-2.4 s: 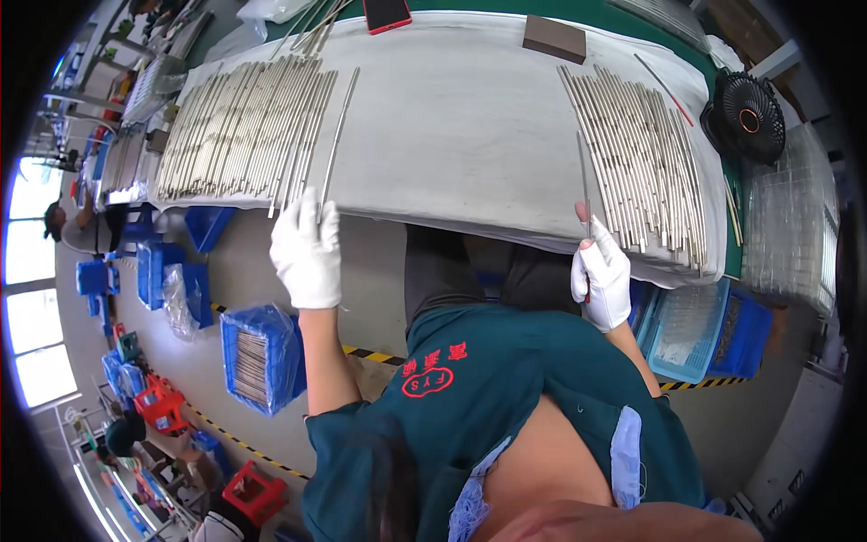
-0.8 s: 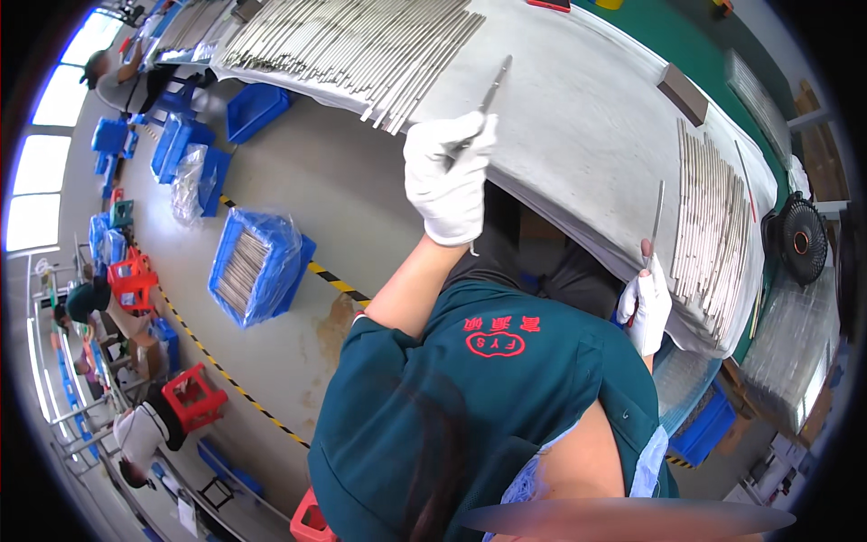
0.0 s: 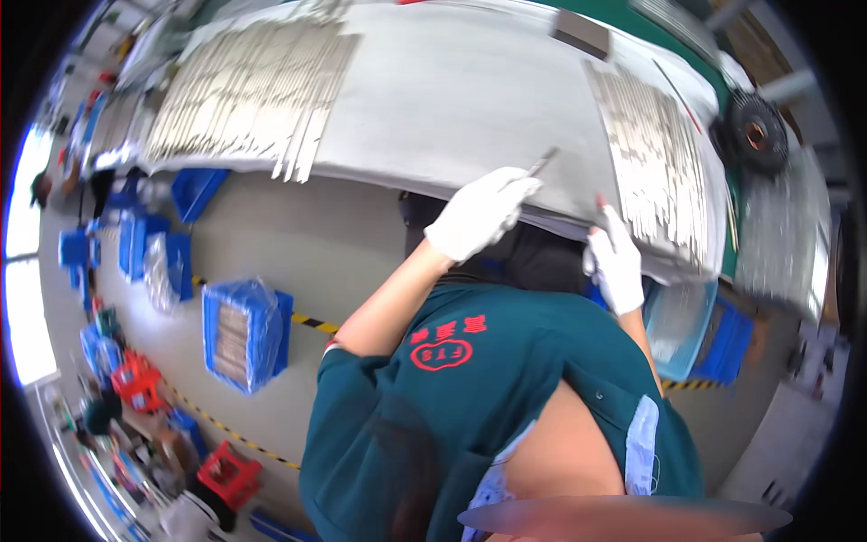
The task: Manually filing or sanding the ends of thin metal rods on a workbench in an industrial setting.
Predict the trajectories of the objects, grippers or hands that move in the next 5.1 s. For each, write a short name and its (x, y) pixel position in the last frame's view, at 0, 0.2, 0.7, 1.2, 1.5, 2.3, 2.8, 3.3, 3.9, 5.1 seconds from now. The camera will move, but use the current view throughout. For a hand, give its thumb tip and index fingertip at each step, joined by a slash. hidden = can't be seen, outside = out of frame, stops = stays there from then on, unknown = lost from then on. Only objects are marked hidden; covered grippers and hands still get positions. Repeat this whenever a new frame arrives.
flat metal hand file: (593, 183) (566, 197) (553, 201) (542, 213) (537, 206) (557, 195) (535, 204) (542, 190) (560, 197) (467, 163)
thin metal rod: (496, 203) (487, 233) (481, 231) (482, 232) (483, 232) (481, 231) (484, 232) (486, 238) stops
left hand: (531, 185)/(534, 194) (512, 213)/(517, 229) (505, 224)/(505, 221) (497, 232)/(507, 216) (500, 229)/(508, 215) (497, 232)/(505, 218) (504, 229)/(508, 213) (513, 226)/(511, 213) (512, 215)/(523, 228) (493, 243)/(493, 239)
right hand: (593, 231)/(598, 200) (576, 249)/(575, 214) (572, 259)/(568, 221) (573, 264)/(556, 230) (568, 260)/(553, 226) (573, 254)/(568, 224) (568, 258)/(551, 224) (568, 245)/(557, 212) (577, 255)/(571, 225) (506, 250)/(493, 228)

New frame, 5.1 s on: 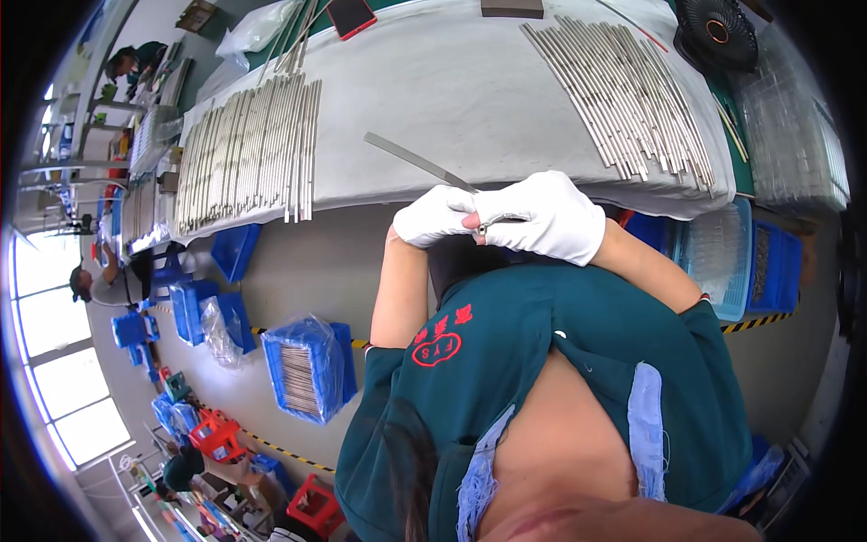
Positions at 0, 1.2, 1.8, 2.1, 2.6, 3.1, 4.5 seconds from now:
flat metal hand file: (427, 165) (534, 183) (521, 160) (520, 158) (537, 174) (531, 181) (529, 163)
thin metal rod: (477, 229) (470, 232) (471, 234) (472, 235) (478, 229) (484, 227) (498, 222)
left hand: (483, 228)/(487, 224) (507, 198)/(498, 201) (507, 195)/(500, 200) (509, 195)/(507, 199) (511, 197)/(509, 200) (513, 197)/(515, 200) (513, 188)/(529, 199)
right hand: (487, 230)/(469, 214) (573, 227)/(552, 198) (563, 208)/(539, 181) (559, 208)/(537, 181) (574, 217)/(555, 187) (574, 221)/(545, 191) (563, 214)/(544, 177)

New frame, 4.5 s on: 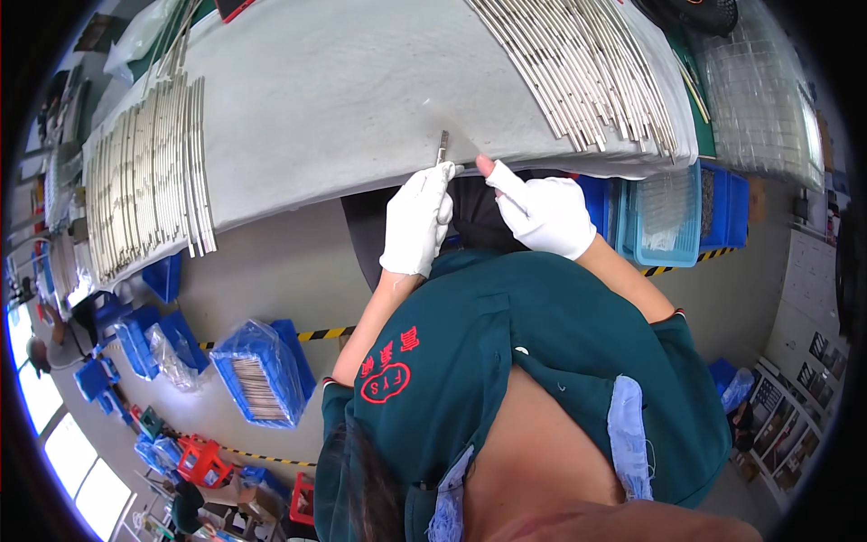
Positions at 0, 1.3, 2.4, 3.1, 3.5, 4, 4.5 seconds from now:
flat metal hand file: (459, 137) (453, 142) (446, 132) (462, 116) (479, 128) (464, 169) (464, 151)
thin metal rod: (428, 210) (429, 214) (428, 215) (428, 210) (492, 189) hidden hidden
left hand: (441, 169)/(461, 177) (444, 169)/(458, 179) (440, 170)/(455, 173) (444, 170)/(463, 175) (496, 189)/(530, 149) (425, 102)/(423, 56) (264, 174)/(221, 182)
right hand: (504, 192)/(479, 153) (500, 200)/(471, 159) (494, 195)/(467, 153) (494, 183)/(477, 141) (506, 198)/(499, 175) (502, 215)/(483, 184) (495, 199)/(482, 160)

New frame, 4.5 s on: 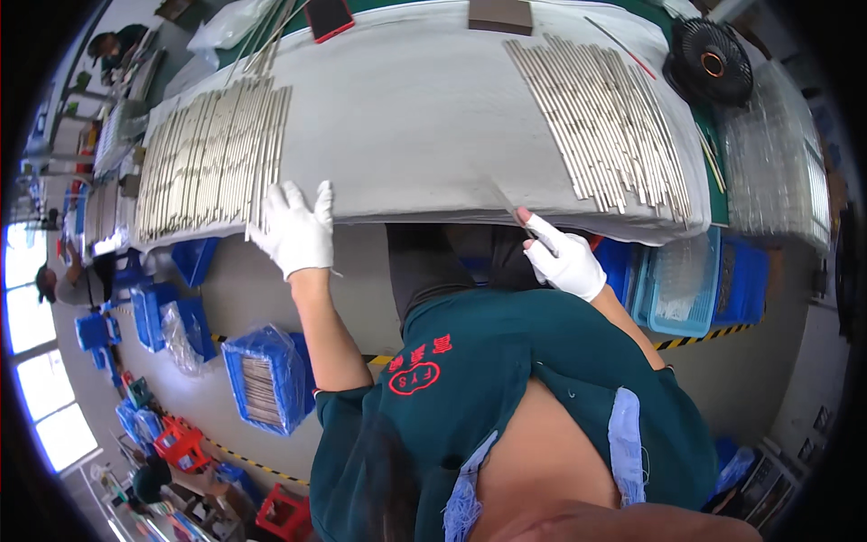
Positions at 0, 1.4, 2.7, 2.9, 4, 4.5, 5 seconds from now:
flat metal hand file: (507, 202) (520, 174) (492, 176) (506, 189) (510, 198) (506, 187) (512, 184)
thin metal rod: (278, 156) (452, 218) (440, 246) (440, 248) (452, 241) (457, 245) (463, 245)
left hand: (329, 186)/(287, 183) (469, 194)/(475, 198) (465, 234)/(461, 216) (467, 233)/(466, 217) (468, 231)/(468, 221) (474, 235)/(476, 226) (477, 239)/(479, 228)
right hand: (527, 247)/(520, 212) (542, 228)/(536, 189) (537, 231)/(514, 201) (544, 237)/(521, 210) (546, 247)/(525, 215) (547, 244)/(523, 212) (547, 236)/(527, 202)

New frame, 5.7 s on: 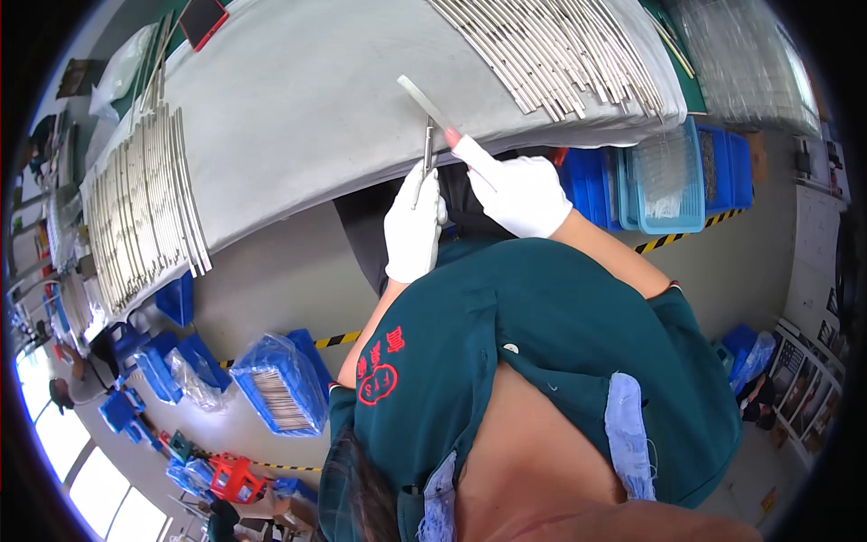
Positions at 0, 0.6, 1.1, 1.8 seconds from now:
flat metal hand file: (431, 110) (429, 102) (434, 117) (305, 182)
thin metal rod: (423, 198) (422, 196) (423, 202) (381, 231)
left hand: (432, 181)/(433, 165) (431, 179)/(432, 165) (434, 177)/(436, 164) (382, 220)/(380, 196)
right hand: (479, 174)/(454, 129) (482, 170)/(452, 123) (482, 178)/(455, 130) (383, 239)/(364, 227)

